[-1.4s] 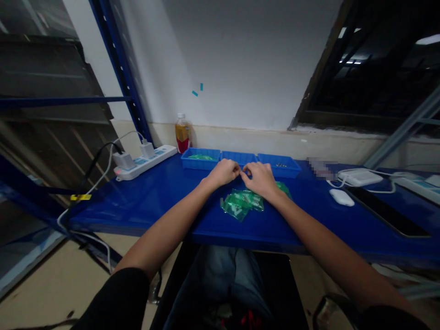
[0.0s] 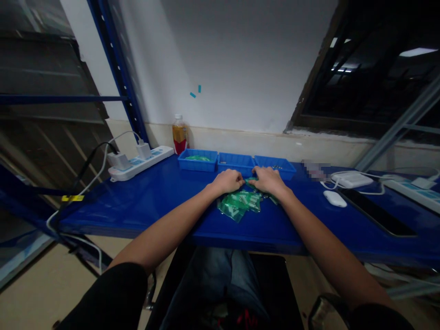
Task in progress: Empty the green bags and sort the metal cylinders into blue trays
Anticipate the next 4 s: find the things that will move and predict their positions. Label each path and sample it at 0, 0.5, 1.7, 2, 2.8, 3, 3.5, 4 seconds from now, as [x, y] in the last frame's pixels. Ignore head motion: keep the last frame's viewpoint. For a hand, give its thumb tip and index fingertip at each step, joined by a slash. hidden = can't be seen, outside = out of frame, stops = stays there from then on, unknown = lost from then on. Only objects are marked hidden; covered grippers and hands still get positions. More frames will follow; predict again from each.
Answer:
blue plastic tray: [198, 160] [198, 160] [198, 160] [198, 160] [198, 160] [198, 160] [197, 172] [205, 163]
small green bag: [250, 183] [248, 171] [230, 178] [235, 162] [203, 153] [202, 156] hidden hidden
left hand: [244, 183]/[242, 183] [244, 168]/[242, 180] [234, 184]/[235, 175] [234, 163]/[233, 161] [206, 153]/[203, 147] [202, 164]/[199, 155] [196, 180]/[201, 177] [200, 167]/[204, 163]
right hand: [249, 180]/[254, 174] [249, 173]/[250, 172] [218, 156]/[218, 151] [238, 153]/[237, 165] [235, 163]/[234, 159] [234, 165]/[234, 162] [237, 170]/[239, 167] [251, 168]/[257, 159]

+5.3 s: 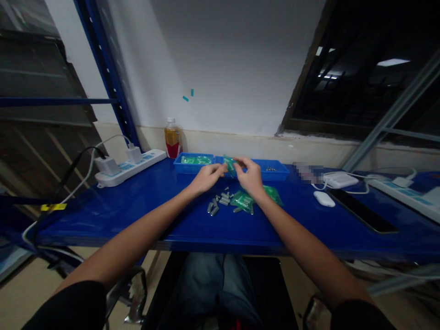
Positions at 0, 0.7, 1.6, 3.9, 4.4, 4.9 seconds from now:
small green bag: [230, 166] [199, 159] hidden hidden hidden hidden
small green bag: [242, 202] [243, 201] [228, 175] hidden hidden hidden
small green bag: hidden hidden hidden [230, 171] [232, 173] [190, 145]
left hand: [226, 166]/[228, 174] [193, 154]/[196, 150] [230, 167]/[227, 174] unknown
right hand: [235, 165]/[231, 161] [244, 197]/[239, 183] [229, 179]/[229, 182] [240, 175]/[236, 174] [234, 165]/[232, 171] [231, 172]/[228, 165]

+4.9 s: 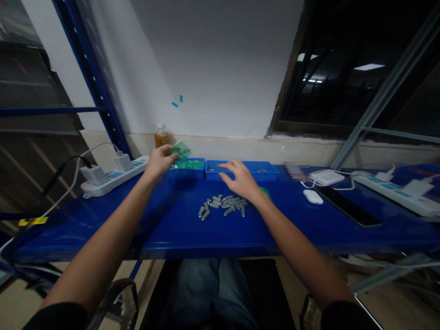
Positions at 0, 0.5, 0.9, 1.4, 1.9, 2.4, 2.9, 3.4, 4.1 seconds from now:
small green bag: [180, 150] [186, 164] hidden hidden hidden hidden hidden hidden hidden
small green bag: hidden [255, 192] [242, 167] [223, 172] [208, 176] [180, 164] hidden hidden hidden
small green bag: hidden hidden [261, 196] [261, 196] [261, 196] [261, 196] [259, 196] [233, 170] [222, 177]
left hand: [182, 155]/[181, 153] [180, 162]/[181, 160] [219, 167]/[221, 174] [216, 179]/[223, 172] [211, 168]/[210, 170] [177, 162]/[176, 160] [174, 165]/[178, 162] [212, 166]/[216, 174] [223, 188]/[223, 182]
right hand: [221, 175]/[218, 168] [257, 196]/[252, 186] [245, 170]/[246, 168] [222, 167]/[220, 177] [220, 180]/[209, 175] [243, 166]/[244, 167] [254, 193]/[255, 192] [238, 168]/[238, 170] [222, 173]/[220, 176]

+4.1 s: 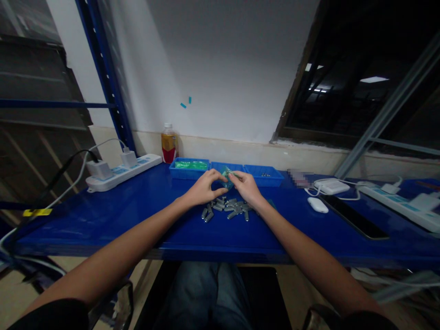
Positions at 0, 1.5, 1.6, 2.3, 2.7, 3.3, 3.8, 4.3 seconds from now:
small green bag: [227, 178] [234, 178] [234, 177] [184, 163] [190, 164] hidden hidden hidden
small green bag: [269, 205] [269, 205] [269, 205] [269, 205] [267, 207] [263, 197] [217, 150] [218, 165]
left hand: [228, 189]/[227, 184] [229, 188]/[232, 182] [227, 180]/[229, 181] [178, 162]/[179, 159] [176, 164]/[175, 162] [182, 167]/[182, 164] [205, 152]/[207, 163] [215, 174]/[222, 165]
right hand: [228, 174]/[224, 177] [230, 172]/[227, 178] [229, 175]/[225, 176] [248, 174]/[242, 169] [266, 207]/[265, 193] [267, 195]/[264, 194] [226, 159]/[223, 160] [221, 162]/[217, 167]

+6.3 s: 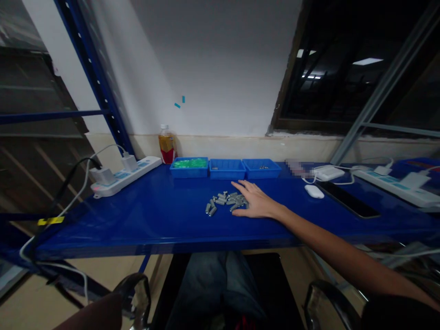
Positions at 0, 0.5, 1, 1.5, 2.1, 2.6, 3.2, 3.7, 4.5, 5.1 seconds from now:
right hand: [235, 215]/[233, 184] [229, 206]/[226, 187] [227, 191]/[221, 192] [243, 156]/[243, 159] [226, 173]/[222, 169] [226, 172]/[228, 175] [240, 166]/[241, 165] [220, 185]/[219, 180] [244, 163]/[247, 157] [224, 181]/[219, 177]

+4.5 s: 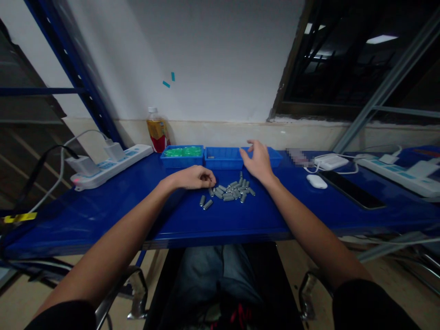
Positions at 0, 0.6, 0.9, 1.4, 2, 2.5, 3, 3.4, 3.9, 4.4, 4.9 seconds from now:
pile of metal cylinders: [229, 192] [229, 192] [229, 192] [229, 192] [229, 192] [229, 192] [238, 191] [232, 181] [218, 183] [224, 188] [224, 188]
left hand: [213, 189]/[216, 188] [218, 172]/[215, 173] [221, 166]/[215, 160] [221, 181]/[223, 184] [221, 179]/[225, 181] [225, 159]/[223, 164] [224, 215]/[226, 178] [231, 189]/[232, 168] [210, 188]/[211, 180] [208, 178]/[209, 175] [209, 168]/[208, 174]
right hand: [242, 151]/[245, 144] [220, 171]/[213, 166] [220, 169]/[217, 168] [255, 146]/[256, 145] [228, 160]/[228, 161] [228, 162]/[224, 161] [248, 171]/[250, 159] [231, 189]/[226, 176] [217, 191]/[215, 179] [215, 176]/[213, 175] [211, 173]/[209, 171]

